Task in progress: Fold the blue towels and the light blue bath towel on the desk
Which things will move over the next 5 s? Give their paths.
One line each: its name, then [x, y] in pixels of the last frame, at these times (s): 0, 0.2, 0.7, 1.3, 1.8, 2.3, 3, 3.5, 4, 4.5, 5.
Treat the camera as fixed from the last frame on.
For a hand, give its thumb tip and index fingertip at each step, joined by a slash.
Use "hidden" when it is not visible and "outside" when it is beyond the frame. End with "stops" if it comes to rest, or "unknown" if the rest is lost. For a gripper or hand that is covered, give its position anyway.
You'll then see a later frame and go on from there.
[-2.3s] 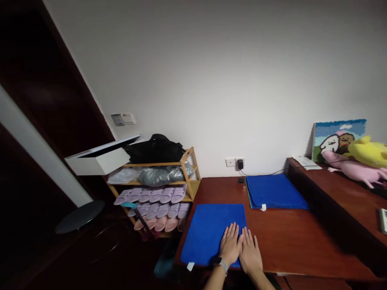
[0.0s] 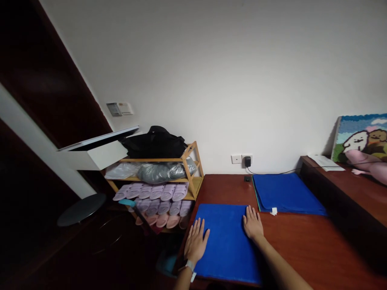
left hand: [209, 230]/[203, 219] [208, 231]/[203, 218] [246, 218]/[244, 207] [207, 219]/[201, 211] [207, 218]/[202, 210] [243, 223]/[241, 211] [210, 226]/[205, 214] [208, 226]/[204, 215] [243, 213]/[240, 204] [209, 214]/[203, 206] [210, 214]/[204, 206]
right hand: [245, 216]/[248, 207] [245, 216]/[248, 207] [246, 218]/[247, 208] [245, 216]/[248, 207] [245, 224]/[248, 214] stops

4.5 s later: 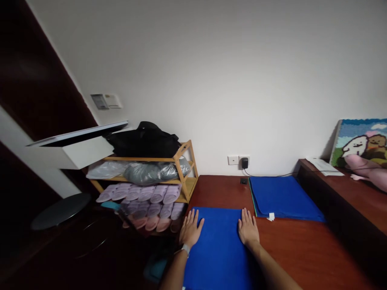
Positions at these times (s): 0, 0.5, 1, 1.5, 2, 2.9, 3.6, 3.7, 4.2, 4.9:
left hand: [202, 220]/[197, 210] [203, 220]/[197, 210] [216, 220]/[212, 209] [207, 231]/[203, 219] [200, 233]/[195, 220] [215, 222]/[210, 211] [199, 226]/[195, 215] [200, 226]/[195, 215] [200, 226]/[195, 215] [216, 221]/[212, 210]
right hand: [240, 220]/[243, 210] [239, 230]/[243, 218] [240, 229]/[243, 218] [240, 229]/[243, 218] [241, 220]/[244, 210] stops

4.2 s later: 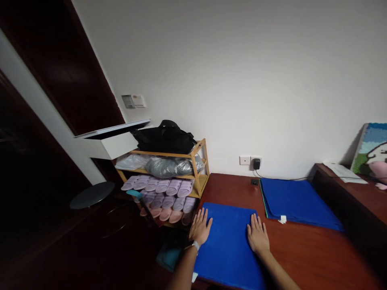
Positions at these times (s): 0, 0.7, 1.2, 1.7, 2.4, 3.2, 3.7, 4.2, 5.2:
left hand: [211, 219]/[207, 209] [226, 216]/[223, 206] [216, 222]/[212, 212] [211, 222]/[205, 212] [239, 218]/[235, 207] [214, 213]/[209, 204] [214, 212]/[210, 203] [251, 230]/[249, 219] [212, 230]/[206, 217]

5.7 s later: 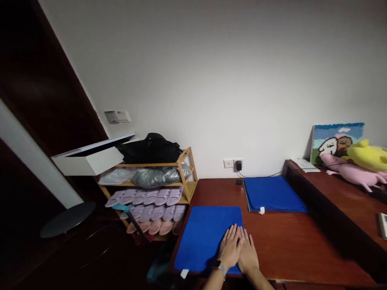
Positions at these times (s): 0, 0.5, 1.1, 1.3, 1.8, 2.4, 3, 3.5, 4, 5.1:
left hand: [240, 239]/[239, 226] [195, 248]/[191, 235] [207, 242]/[203, 228] [240, 251]/[239, 233] [195, 251]/[191, 237] [208, 237]/[204, 224] [199, 225]/[193, 217] [198, 226]/[192, 217] [231, 218]/[228, 207] unknown
right hand: [237, 247]/[236, 231] [237, 243]/[239, 230] [238, 259]/[239, 244] [238, 263]/[237, 246] [238, 261]/[239, 246] [236, 229]/[238, 219] [236, 230]/[238, 219] [235, 217]/[237, 209] [235, 218]/[237, 209] [264, 200]/[261, 196]

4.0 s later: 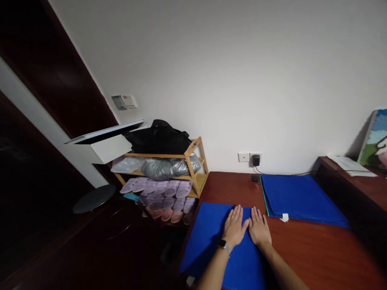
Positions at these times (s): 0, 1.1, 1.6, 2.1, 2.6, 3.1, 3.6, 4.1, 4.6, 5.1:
blue towel: [226, 242] [226, 242] [226, 242] [226, 242] [226, 242] [223, 253] outside outside [357, 211] [329, 257]
stack of blue and green towels: [299, 199] [299, 199] [302, 204] [320, 250] [321, 254] stops
right hand: [250, 221]/[252, 210] [288, 205]/[284, 199] [291, 218]/[291, 208] [306, 275]/[302, 253] outside/[269, 272] outside outside unknown

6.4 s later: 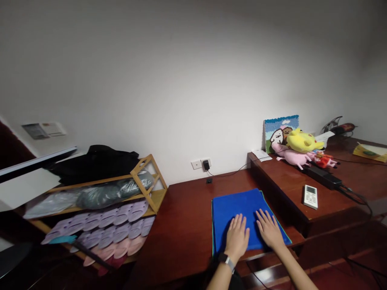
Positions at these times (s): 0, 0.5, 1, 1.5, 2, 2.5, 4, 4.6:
blue towel: [245, 219] [245, 219] [242, 221] [239, 225] [212, 237] stops
stack of blue and green towels: [246, 220] [246, 220] [243, 222] [240, 226] [213, 238] stops
left hand: [248, 230]/[246, 218] [221, 230]/[217, 222] [217, 228]/[214, 227] [211, 234]/[210, 232] [180, 246]/[180, 241] [228, 240]/[225, 227] [189, 234]/[184, 225] [229, 208]/[228, 202]
right hand: [259, 223]/[258, 213] [267, 219]/[265, 211] [268, 220]/[268, 212] [263, 224]/[264, 215] [237, 233]/[239, 221] [237, 237]/[238, 225] [229, 211]/[230, 203] [230, 209]/[231, 202]

